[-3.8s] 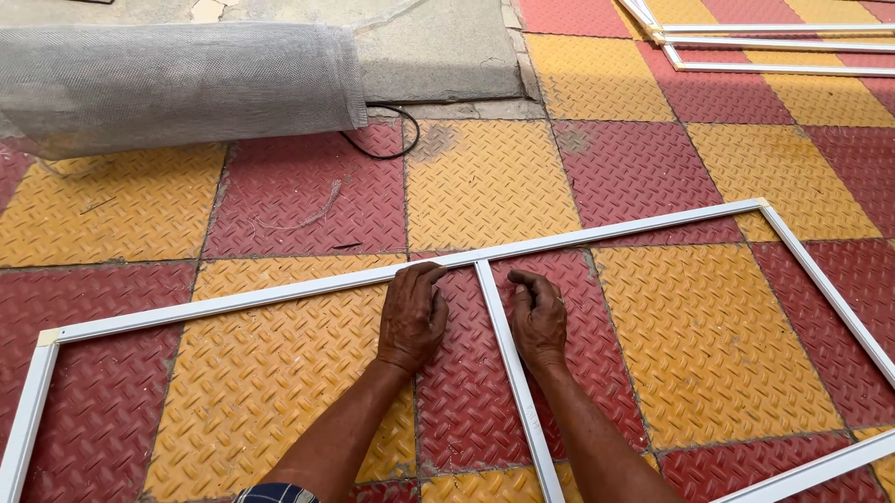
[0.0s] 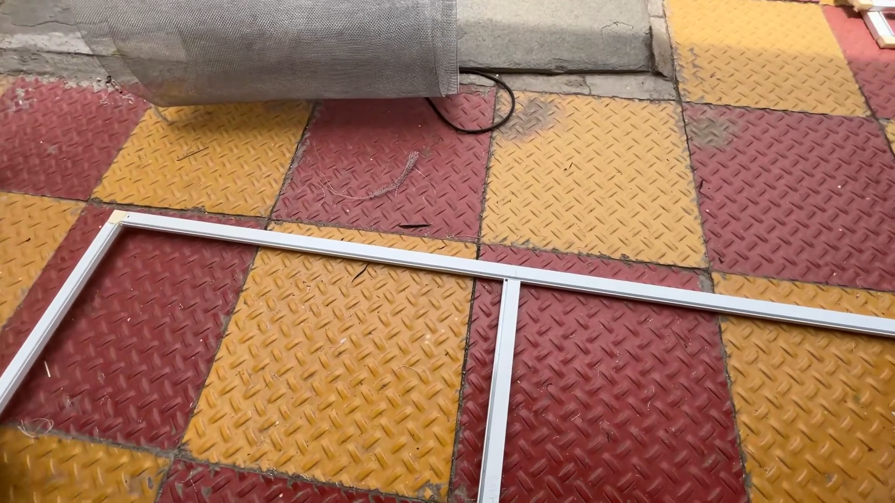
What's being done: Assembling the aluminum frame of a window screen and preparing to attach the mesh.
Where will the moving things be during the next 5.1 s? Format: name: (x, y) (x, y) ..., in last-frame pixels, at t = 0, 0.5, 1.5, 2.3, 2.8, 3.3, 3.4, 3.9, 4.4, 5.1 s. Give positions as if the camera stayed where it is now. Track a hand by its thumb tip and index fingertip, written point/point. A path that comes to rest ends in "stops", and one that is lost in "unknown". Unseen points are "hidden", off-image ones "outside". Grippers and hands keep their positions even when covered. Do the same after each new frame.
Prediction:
white rectangular aluminum screen frame: (482, 268) (498, 260) (491, 255) (492, 248) (487, 248) (488, 261) (464, 273) stops
left hand: (106, 334)/(60, 340) (191, 346)/(146, 349) (168, 435)/(121, 438) unknown

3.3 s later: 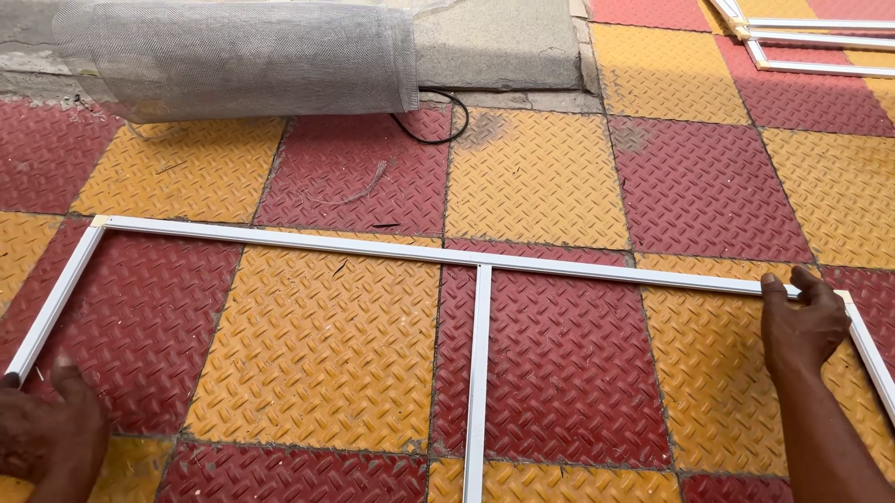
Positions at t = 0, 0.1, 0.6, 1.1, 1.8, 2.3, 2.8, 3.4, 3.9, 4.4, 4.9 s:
short white aluminum crossbar: (478, 384) (478, 384) (480, 402) (471, 392) (472, 401) (476, 404) (479, 393) (479, 389) (482, 390) (493, 394) (520, 381)
left hand: (106, 360)/(72, 368) (210, 342)/(181, 335) outside outside outside outside outside outside outside outside outside
right hand: (764, 281)/(796, 276) (694, 292)/(710, 283) (448, 445)/(494, 397) (437, 449)/(470, 403) (443, 451)/(469, 411) (444, 451)/(476, 413) (464, 492)/(482, 446) outside/(480, 479) outside/(479, 480) outside/(489, 482) (489, 491)/(521, 459)

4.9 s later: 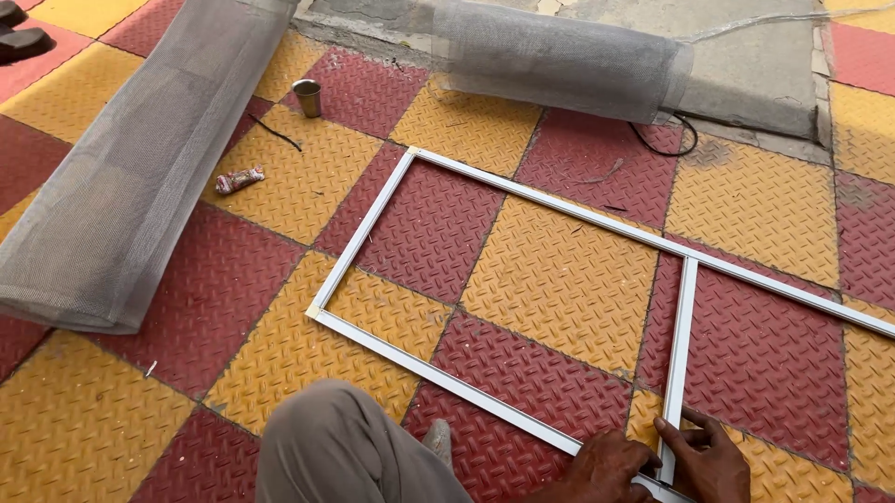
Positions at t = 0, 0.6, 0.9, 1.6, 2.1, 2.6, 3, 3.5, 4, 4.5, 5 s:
short white aluminum crossbar: (680, 363) (677, 367) (676, 365) (667, 361) (670, 349) (673, 344) (674, 344) (674, 343) (671, 346) (678, 364) (670, 369)
left hand: (640, 497)/(650, 468) (651, 478)/(647, 471) (653, 469)/(643, 466) (639, 450)/(630, 424) (687, 343)/(677, 307) (683, 347)/(675, 311) (685, 346)/(676, 311) (686, 343)/(674, 310) (682, 344)/(671, 309) (699, 348)/(682, 313) (687, 352)/(677, 319)
right hand: (657, 425)/(682, 416) (659, 429)/(684, 419) (658, 429)/(683, 419) (667, 400)/(688, 393) (647, 401)/(669, 374) (662, 397)/(666, 382) (662, 392)/(665, 381) (665, 388)/(665, 382) (665, 390)/(668, 382) (672, 399)/(676, 390) (660, 400)/(673, 386)

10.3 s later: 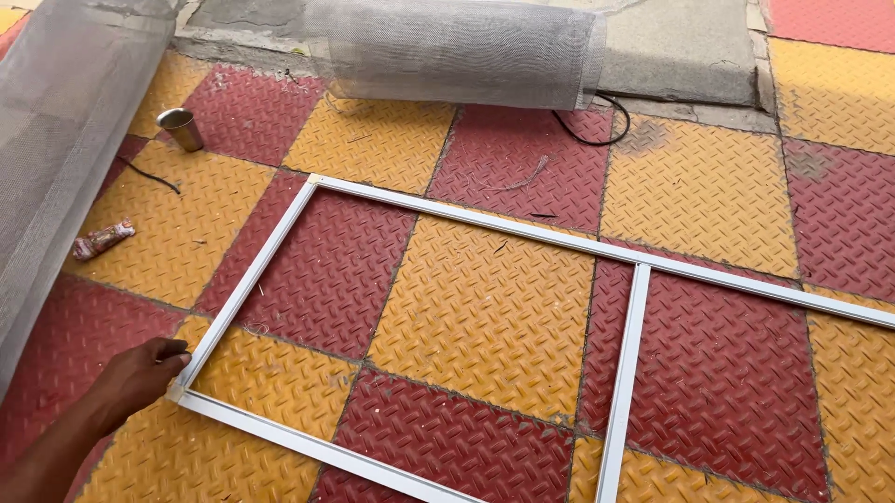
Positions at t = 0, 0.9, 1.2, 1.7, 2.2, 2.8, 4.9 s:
white rectangular aluminum screen frame: (620, 253) (623, 233) (619, 244) (624, 248) (624, 248) (624, 248) (622, 256)
short white aluminum crossbar: (624, 388) (624, 388) (634, 390) (628, 379) (626, 375) (623, 375) (629, 409)
left hand: (186, 357)/(180, 348) (206, 385)/(185, 363) (222, 389)/(193, 359) (490, 341)/(484, 303) (601, 488)/(594, 467) outside unknown
right hand: (853, 412)/(869, 403) (646, 407)/(683, 378) (612, 410)/(649, 372) (616, 406)/(643, 369) (613, 402)/(639, 369) (612, 404)/(638, 368) (737, 302)/(762, 279)

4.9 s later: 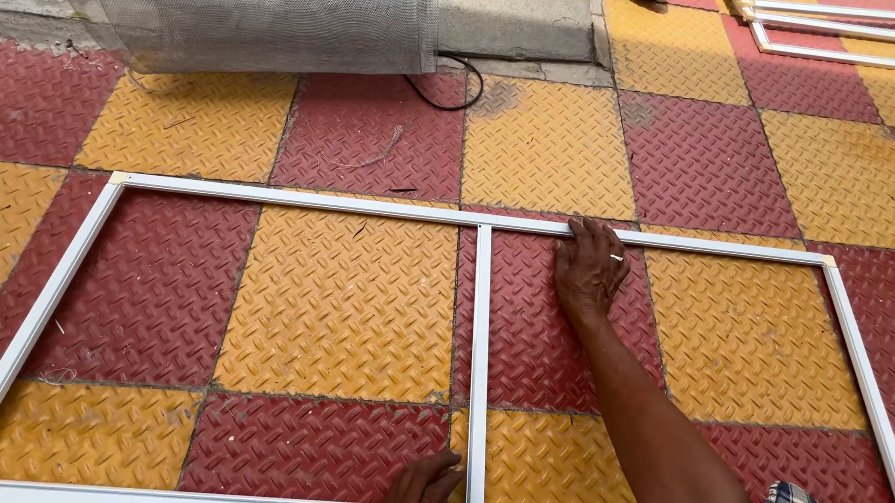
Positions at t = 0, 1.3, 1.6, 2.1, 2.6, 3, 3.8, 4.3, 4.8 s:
right hand: (556, 246)/(573, 222) (554, 230)/(556, 216) (554, 230)/(556, 215) (552, 229)/(554, 214) (549, 229)/(553, 214) (544, 233)/(553, 215) (472, 257)/(508, 238) (470, 257)/(496, 242) (464, 253)/(492, 241)

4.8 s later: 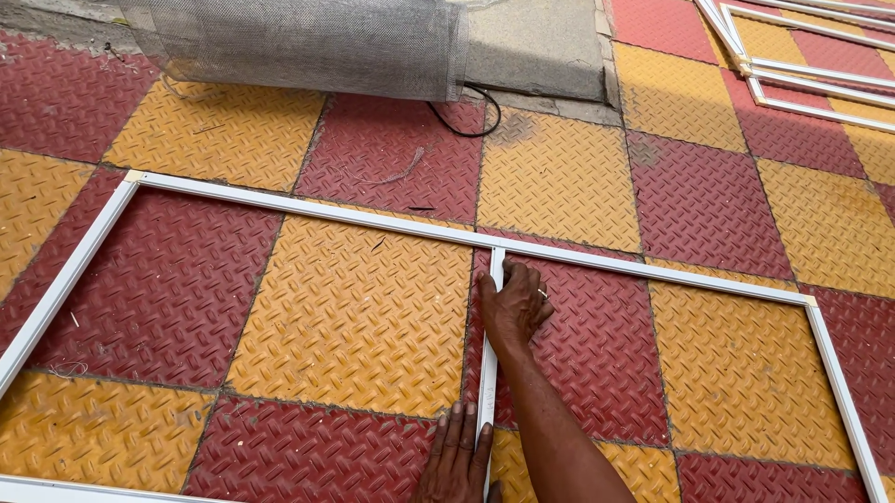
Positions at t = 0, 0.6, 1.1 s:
short white aluminum crossbar: (488, 373) (492, 367) (493, 397)
left hand: (501, 476)/(483, 425) (488, 450)/(479, 403) (471, 474)/(467, 436)
right hand: (481, 277)/(507, 268) (500, 372)/(511, 338) (502, 481)/(515, 454)

